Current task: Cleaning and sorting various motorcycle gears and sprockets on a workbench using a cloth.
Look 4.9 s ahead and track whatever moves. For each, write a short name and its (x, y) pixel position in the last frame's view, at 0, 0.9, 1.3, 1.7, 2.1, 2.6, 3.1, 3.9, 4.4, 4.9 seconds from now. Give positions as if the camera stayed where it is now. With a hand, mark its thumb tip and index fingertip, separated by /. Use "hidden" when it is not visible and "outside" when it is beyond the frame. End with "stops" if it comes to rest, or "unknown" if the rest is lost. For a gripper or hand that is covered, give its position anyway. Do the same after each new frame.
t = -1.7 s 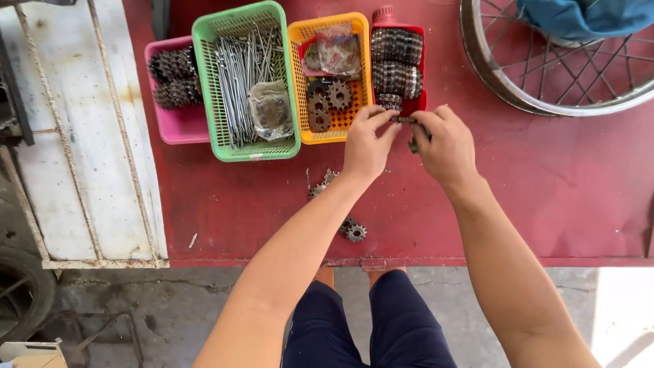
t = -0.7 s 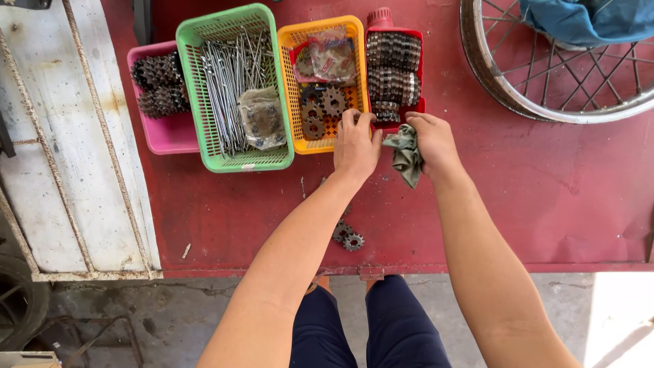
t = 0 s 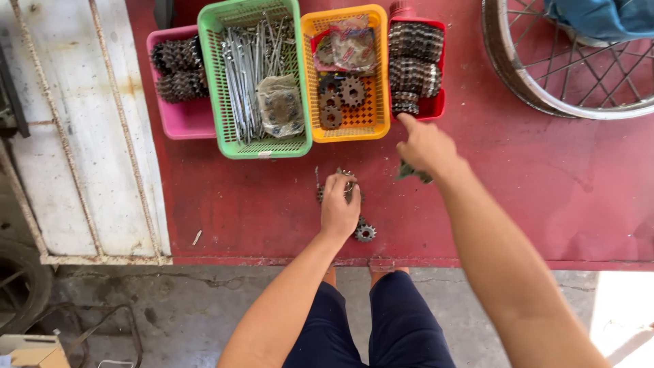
olive green cloth: (413, 171) (399, 167) (353, 229) (350, 223) (354, 222) (323, 251) (272, 332) outside outside outside
dark steel sprocket: hidden (349, 201) (355, 198) (356, 195) (351, 193) (315, 229) (309, 263) outside outside outside
left hand: (357, 189)/(357, 182) (323, 191)/(322, 185) (331, 205)/(326, 188) (329, 210)/(323, 196) (329, 225)/(322, 212) (310, 190)/(327, 192) (258, 243)/(306, 262) (239, 321)/(312, 329) (249, 344)/(330, 337) (275, 356)/(355, 360)
right hand: (397, 148)/(397, 122) (393, 143)/(390, 123) (351, 208)/(363, 189) (352, 204)/(367, 193) (353, 199)/(363, 189) (318, 240)/(324, 227) outside/(254, 327) outside outside outside

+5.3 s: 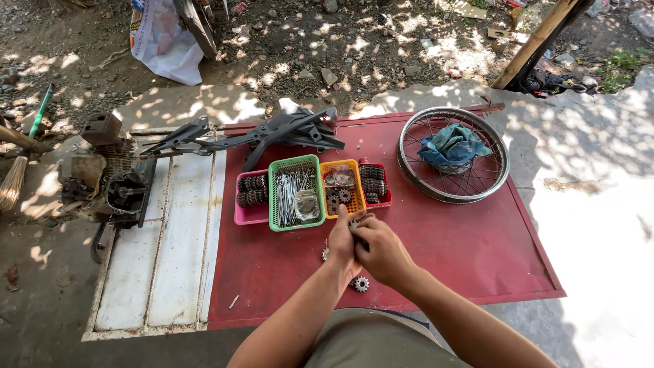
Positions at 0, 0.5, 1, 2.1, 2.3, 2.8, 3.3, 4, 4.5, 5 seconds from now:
olive green cloth: (360, 238) (357, 243) (359, 246) (363, 232) (357, 233) (380, 229) (381, 237) (371, 239) (397, 218) (362, 225)
dark steel sprocket: (355, 226) (350, 227) (349, 228) (354, 229) (348, 232) (368, 239) (367, 224) (359, 226) (356, 237) (360, 245)
left hand: (338, 207)/(361, 214) (332, 205)/(357, 212) (333, 205)/(354, 211) (336, 212)/(358, 215) (325, 206)/(354, 208) (348, 216)/(372, 218) (346, 201)/(375, 204) (340, 199)/(372, 203) (349, 223)/(354, 220) (353, 221)/(366, 218)
right hand: (357, 247)/(351, 233) (357, 250)/(350, 238) (354, 242)/(340, 230) (365, 229)/(352, 226) (355, 238)/(352, 238) (378, 233)/(369, 220) (372, 246)/(366, 230) (361, 241)/(359, 228) (394, 211)/(391, 202) (364, 221)/(365, 212)

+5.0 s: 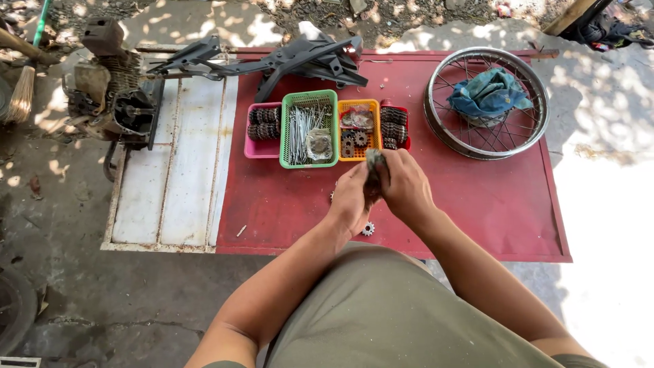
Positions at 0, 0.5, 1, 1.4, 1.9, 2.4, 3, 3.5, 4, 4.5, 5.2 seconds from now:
olive green cloth: (375, 169) (367, 172) (364, 172) (393, 166) (362, 182) (397, 231) (398, 163) (413, 156) (395, 164) (411, 146) (402, 132)
dark steel sprocket: (370, 189) (358, 180) (364, 190) (353, 182) (357, 183) (374, 189) (381, 140) (376, 145) stops
left hand: (366, 163)/(380, 162) (346, 154)/(372, 154) (366, 164)/(374, 174) (348, 157)/(363, 162) (354, 138)/(381, 167) (375, 181)/(377, 170) (377, 144)/(376, 141) (371, 144)/(371, 142) (370, 143)/(370, 142) (366, 151)/(364, 146) (375, 149)/(360, 146)
right hand: (377, 164)/(380, 155) (371, 166)/(376, 163) (364, 149)/(370, 173) (402, 128)/(393, 151) (362, 148)/(361, 165) (381, 194)/(374, 201) (386, 142)/(387, 141) (386, 157)/(384, 150) (387, 145)/(385, 144) (382, 146)/(382, 138) (379, 150)/(374, 136)

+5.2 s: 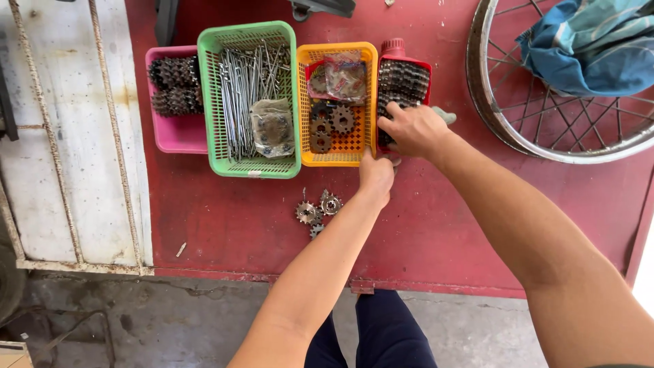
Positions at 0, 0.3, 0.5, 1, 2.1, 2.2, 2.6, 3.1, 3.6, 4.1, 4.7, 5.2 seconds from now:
olive green cloth: (441, 117) (446, 122) (428, 159) (441, 173) (374, 245) (360, 264) (357, 250) (348, 258) (313, 292) (410, 333) outside outside
dark steel sprocket: (386, 149) (386, 146) (386, 144) (397, 138) (392, 138) (392, 138) (392, 138) (392, 138) (392, 138) hidden hidden hidden
dark steel sprocket: hidden hidden hidden hidden hidden (331, 240) (330, 227) (326, 231) (332, 284) outside outside outside
left hand: (388, 163)/(363, 144) (387, 157)/(367, 139) (392, 157)/(389, 147) (397, 127)/(403, 130) (330, 194)/(329, 184) (321, 213)/(322, 204) (322, 230)/(320, 222) (322, 214)/(330, 218) (306, 233)/(332, 232) outside/(369, 347) outside outside
right hand: (396, 146)/(388, 122) (394, 141)/(394, 127) (397, 136)/(399, 127) (408, 157)/(406, 157) (364, 215)/(363, 207) (350, 236)/(347, 229) (345, 226)/(348, 220) (331, 237)/(335, 229) (315, 286)/(313, 253) (433, 306)/(413, 307) (418, 350)/(414, 337) outside

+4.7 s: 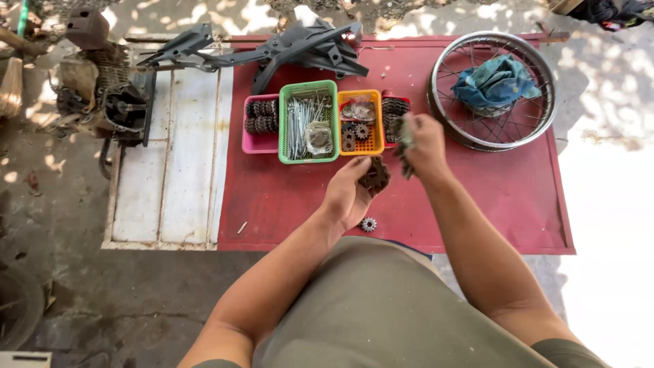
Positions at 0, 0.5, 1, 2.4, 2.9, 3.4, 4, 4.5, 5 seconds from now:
olive green cloth: (404, 146) (380, 155) (350, 179) (378, 149) (367, 153) (358, 159) (374, 144) (374, 142) (367, 153)
dark steel sprocket: (374, 177) (376, 175) hidden (374, 171) (365, 161) (372, 164) (382, 168) (371, 158) hidden
left hand: (367, 154)/(375, 157) (366, 133)/(400, 151) (346, 137)/(378, 140) (347, 129)/(387, 139) (340, 118)/(382, 125) (337, 114)/(382, 126) (343, 111)/(394, 122) (339, 114)/(392, 120) (330, 127)/(370, 114)
right hand: (399, 117)/(400, 133) (371, 123)/(380, 136) (341, 154)/(342, 144) (389, 132)/(375, 124) (378, 134)/(364, 124) (371, 144)/(350, 131) (384, 113)/(372, 107) (368, 114)/(366, 115) (373, 134)/(359, 121)

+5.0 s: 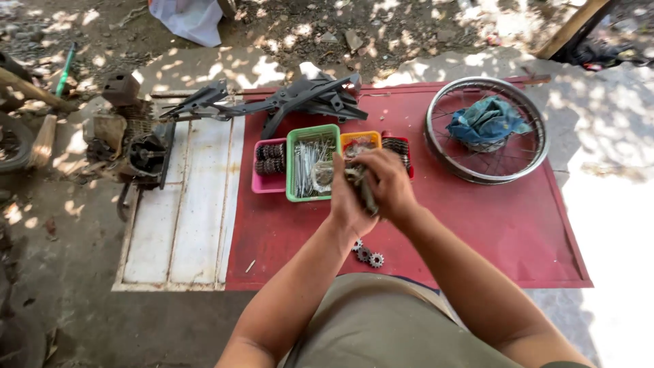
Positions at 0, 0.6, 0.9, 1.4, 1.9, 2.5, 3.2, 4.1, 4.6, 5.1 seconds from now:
olive green cloth: (363, 187) (367, 181) (359, 178) (359, 179) (371, 175) (367, 165) (359, 171) (355, 179) (360, 175) (358, 183)
left hand: (329, 166)/(364, 153) (335, 154)/(374, 148) (337, 156)/(374, 149) (338, 148)/(381, 148) (340, 151)/(378, 143) (350, 142)/(378, 136) (333, 144)/(378, 148) (336, 160)/(373, 165) (344, 154)/(374, 152) (342, 160)/(387, 158)
right hand: (367, 170)/(354, 159) (376, 164)/(361, 150) (367, 168)/(352, 154) (368, 170)/(351, 157) (375, 160)/(360, 147) (367, 163)/(351, 148) (356, 166)/(345, 154) (364, 184)/(347, 170) (368, 177)/(349, 162) (365, 181)/(345, 166)

